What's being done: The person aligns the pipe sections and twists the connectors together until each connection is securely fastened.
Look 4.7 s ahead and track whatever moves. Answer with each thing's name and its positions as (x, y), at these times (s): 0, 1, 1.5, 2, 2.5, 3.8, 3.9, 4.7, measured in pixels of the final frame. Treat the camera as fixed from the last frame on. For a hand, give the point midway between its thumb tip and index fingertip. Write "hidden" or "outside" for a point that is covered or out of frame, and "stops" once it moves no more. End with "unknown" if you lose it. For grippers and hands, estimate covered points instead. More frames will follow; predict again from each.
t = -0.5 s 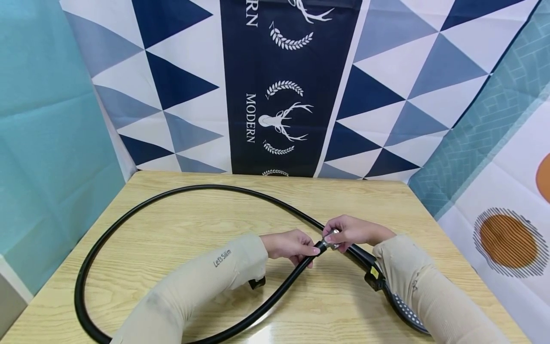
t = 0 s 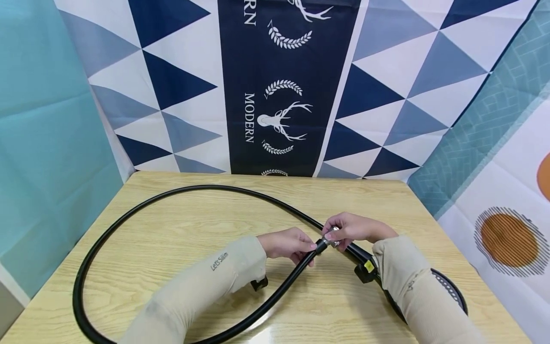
right hand: (335, 239) (329, 241) (328, 236) (327, 236) (329, 229) stops

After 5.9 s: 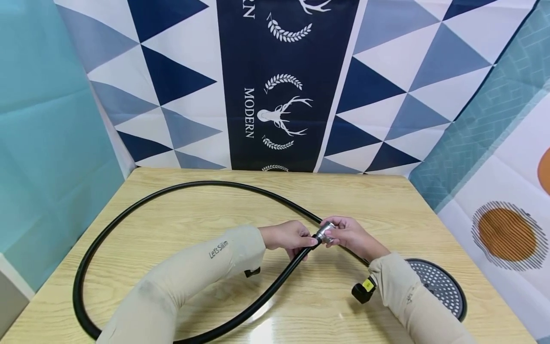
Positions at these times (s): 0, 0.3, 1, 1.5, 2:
black shower hose: (97, 241) (98, 241) (99, 240) (98, 240) (111, 219)
left hand: (322, 248) (321, 248) (317, 248) (296, 255) (301, 254)

